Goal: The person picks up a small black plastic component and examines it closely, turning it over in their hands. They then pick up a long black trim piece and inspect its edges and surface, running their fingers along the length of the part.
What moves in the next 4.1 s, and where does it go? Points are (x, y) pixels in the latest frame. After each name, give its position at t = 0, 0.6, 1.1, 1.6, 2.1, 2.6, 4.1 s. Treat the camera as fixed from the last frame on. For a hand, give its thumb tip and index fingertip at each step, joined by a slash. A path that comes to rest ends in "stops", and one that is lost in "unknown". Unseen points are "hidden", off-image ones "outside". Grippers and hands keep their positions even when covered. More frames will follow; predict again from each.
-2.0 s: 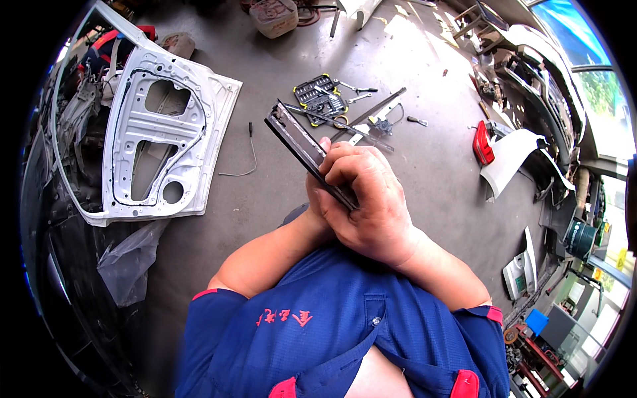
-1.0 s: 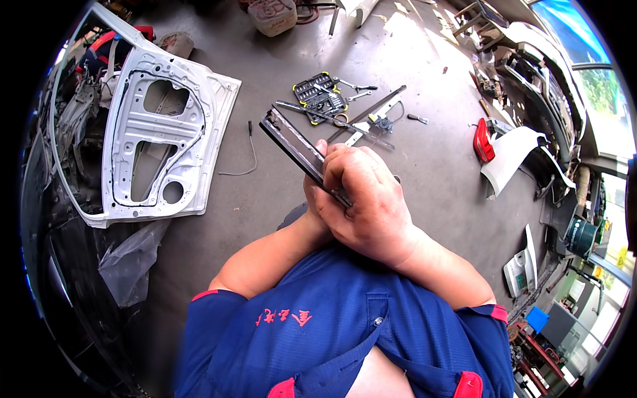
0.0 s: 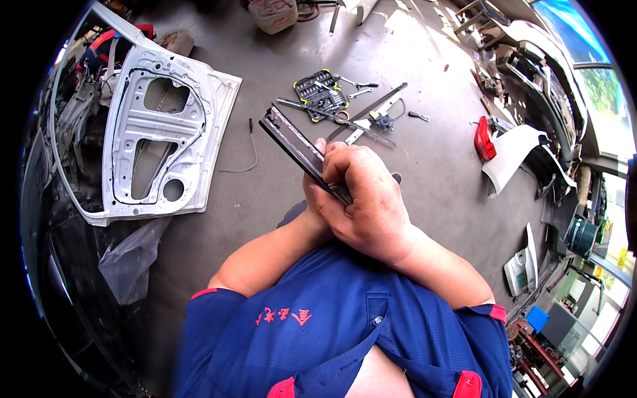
long black plastic trim piece: (311, 159) (315, 160) (351, 153) (429, 151) (450, 160) (438, 154) (413, 169)
left hand: (325, 144)/(342, 170) (319, 138)/(334, 167) (350, 131)/(367, 162) (418, 124)/(434, 156) (435, 133)/(454, 158) (421, 129)/(441, 156) (397, 136)/(410, 169)
right hand: (323, 187)/(334, 173) (329, 190)/(341, 178) (370, 184)/(390, 177) (453, 188)/(470, 171) (468, 199)/(487, 181) (459, 196)/(480, 179) (435, 215)/(458, 196)

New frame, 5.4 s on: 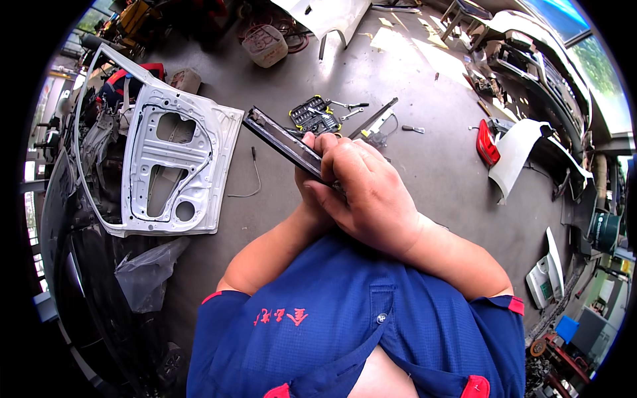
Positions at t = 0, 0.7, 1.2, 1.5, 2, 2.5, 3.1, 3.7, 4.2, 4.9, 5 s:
long black plastic trim piece: (307, 159) (308, 157) (308, 157) (306, 157) (306, 156) (306, 155) (304, 158) (305, 158) (289, 146) (227, 100) (227, 97)
left hand: (322, 139)/(335, 167) (310, 135)/(332, 165) (308, 133)/(330, 164) (301, 125)/(321, 160) (301, 126)/(324, 159) (297, 124)/(322, 158) (301, 128)/(324, 158) (299, 127)/(323, 157) (281, 104)/(307, 142) (234, 48)/(240, 100) (235, 44)/(239, 97)
right hand: (317, 190)/(331, 174) (318, 187)/(334, 172) (323, 191)/(334, 164) (320, 191)/(333, 173) (320, 188)/(334, 173) (317, 187)/(335, 171) (314, 190)/(331, 174) (315, 189)/(330, 175) (299, 182)/(319, 172) (293, 134)/(315, 96) (290, 137)/(305, 103)

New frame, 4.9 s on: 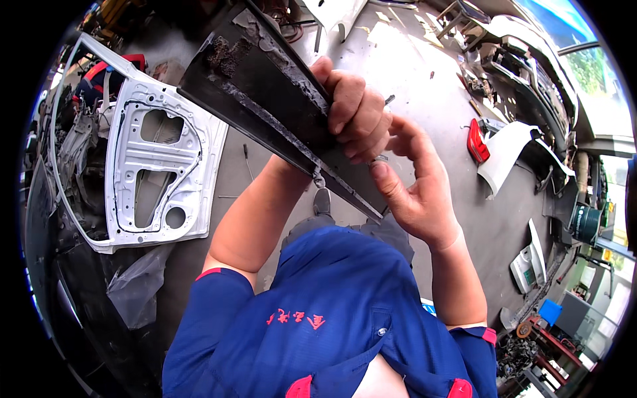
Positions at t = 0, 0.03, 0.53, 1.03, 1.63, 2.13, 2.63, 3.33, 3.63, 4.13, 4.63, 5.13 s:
long black plastic trim piece: (294, 119) (293, 115) (354, 118) (346, 202) (360, 227) (357, 232) (358, 239) (371, 243) (374, 244) (386, 245) (392, 246) (393, 241)
left hand: (323, 53)/(329, 127) (329, 49)/(332, 125) (353, 138)/(351, 74) (335, 240)/(349, 179) (348, 256)/(367, 204) (343, 261)/(361, 208) (346, 268)/(365, 214) (352, 269)/(380, 211) (353, 270)/(384, 215) (359, 270)/(390, 204) (360, 270)/(396, 206) (360, 267)/(398, 203)
right hand: (373, 168)/(393, 125) (367, 170)/(378, 130) (345, 152)/(334, 148) (399, 184)/(388, 139) (419, 148)/(403, 133) (420, 151)/(401, 139) (423, 157)/(403, 143) (454, 160)/(424, 140) (462, 161)/(431, 141) (480, 171)/(452, 148) (484, 177)/(459, 155) (482, 168)/(453, 145)

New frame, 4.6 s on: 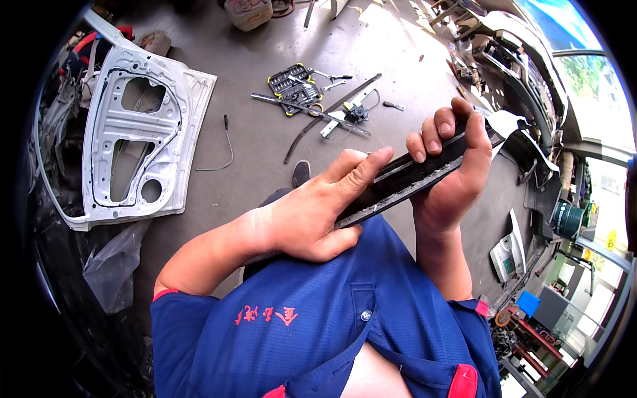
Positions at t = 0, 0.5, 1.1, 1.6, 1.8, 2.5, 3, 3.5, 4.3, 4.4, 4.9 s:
long black plastic trim piece: (383, 191) (384, 185) (384, 175) (399, 167) (419, 171) (510, 185) (538, 208) (553, 194) (557, 114) (557, 106) (556, 87)
left hand: (346, 225)/(388, 146) (345, 220)/(391, 142) (342, 212)/(387, 131) (351, 207)/(400, 128) (368, 207)/(421, 138) (474, 193)/(511, 167) (512, 200)/(538, 194) (535, 182)/(553, 181) (543, 123)/(551, 102) (544, 117)/(552, 92) (546, 105)/(549, 74)
right hand: (482, 120)/(455, 98) (480, 110)/(448, 86) (487, 100)/(451, 74) (496, 113)/(471, 87) (505, 128)/(481, 100) (547, 185)/(540, 166) (562, 222)/(560, 207) (567, 219)/(567, 206) (572, 113)/(568, 103) (570, 102)/(566, 93) (561, 69)/(555, 62)

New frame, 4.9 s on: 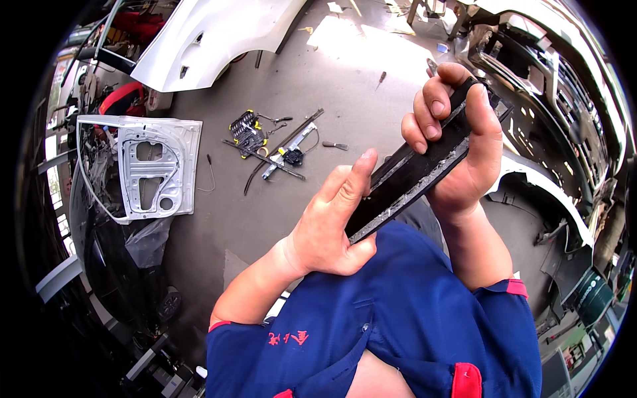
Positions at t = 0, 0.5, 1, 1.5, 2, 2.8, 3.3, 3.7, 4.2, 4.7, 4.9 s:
long black plastic trim piece: (400, 187) (376, 195) (313, 241) (278, 263) (256, 277) (250, 286) (258, 289) (268, 270) (253, 286) (253, 277) (251, 276)
left hand: (363, 229)/(368, 145) (355, 243)/(328, 159) (312, 262)/(266, 206) (284, 271)/(255, 226) (273, 274)/(227, 240) (269, 280)/(220, 250) (271, 284)/(231, 256) (276, 280)/(201, 262) (273, 283)/(221, 254) (279, 273)/(211, 244) (275, 276)/(219, 243)
right hand: (488, 89)/(449, 65) (473, 36)/(380, 11) (455, 78)/(336, 40) (354, 173)/(252, 116) (297, 222)/(160, 142) (280, 264)/(146, 180) (308, 252)/(165, 173) unknown

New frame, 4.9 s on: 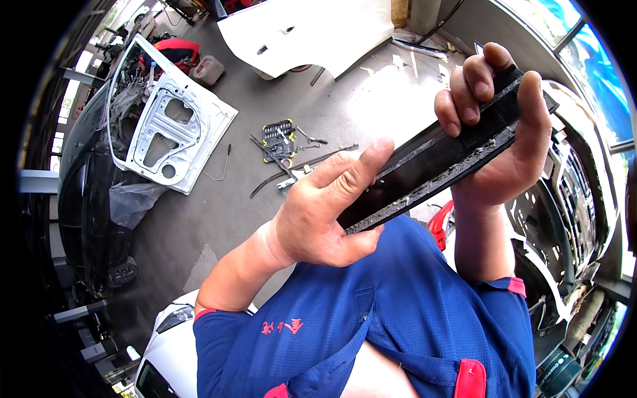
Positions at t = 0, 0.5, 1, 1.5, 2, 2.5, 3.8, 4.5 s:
long black plastic trim piece: (412, 173) (414, 169) (413, 167) (414, 173) (415, 177) (412, 180) (291, 161) (300, 214)
left hand: (368, 221)/(390, 135) (372, 217)/(381, 124) (368, 215)/(382, 131) (370, 219)/(397, 139) (373, 220)/(384, 130) (371, 222)/(393, 143) (267, 152)/(299, 132) (275, 201)/(310, 196)
right hand: (541, 87)/(483, 42) (542, 89)/(491, 45) (542, 91)/(495, 50) (543, 88)/(491, 47) (549, 98)/(497, 51) (543, 93)/(492, 51) (341, 195)/(307, 146) (334, 249)/(312, 216)

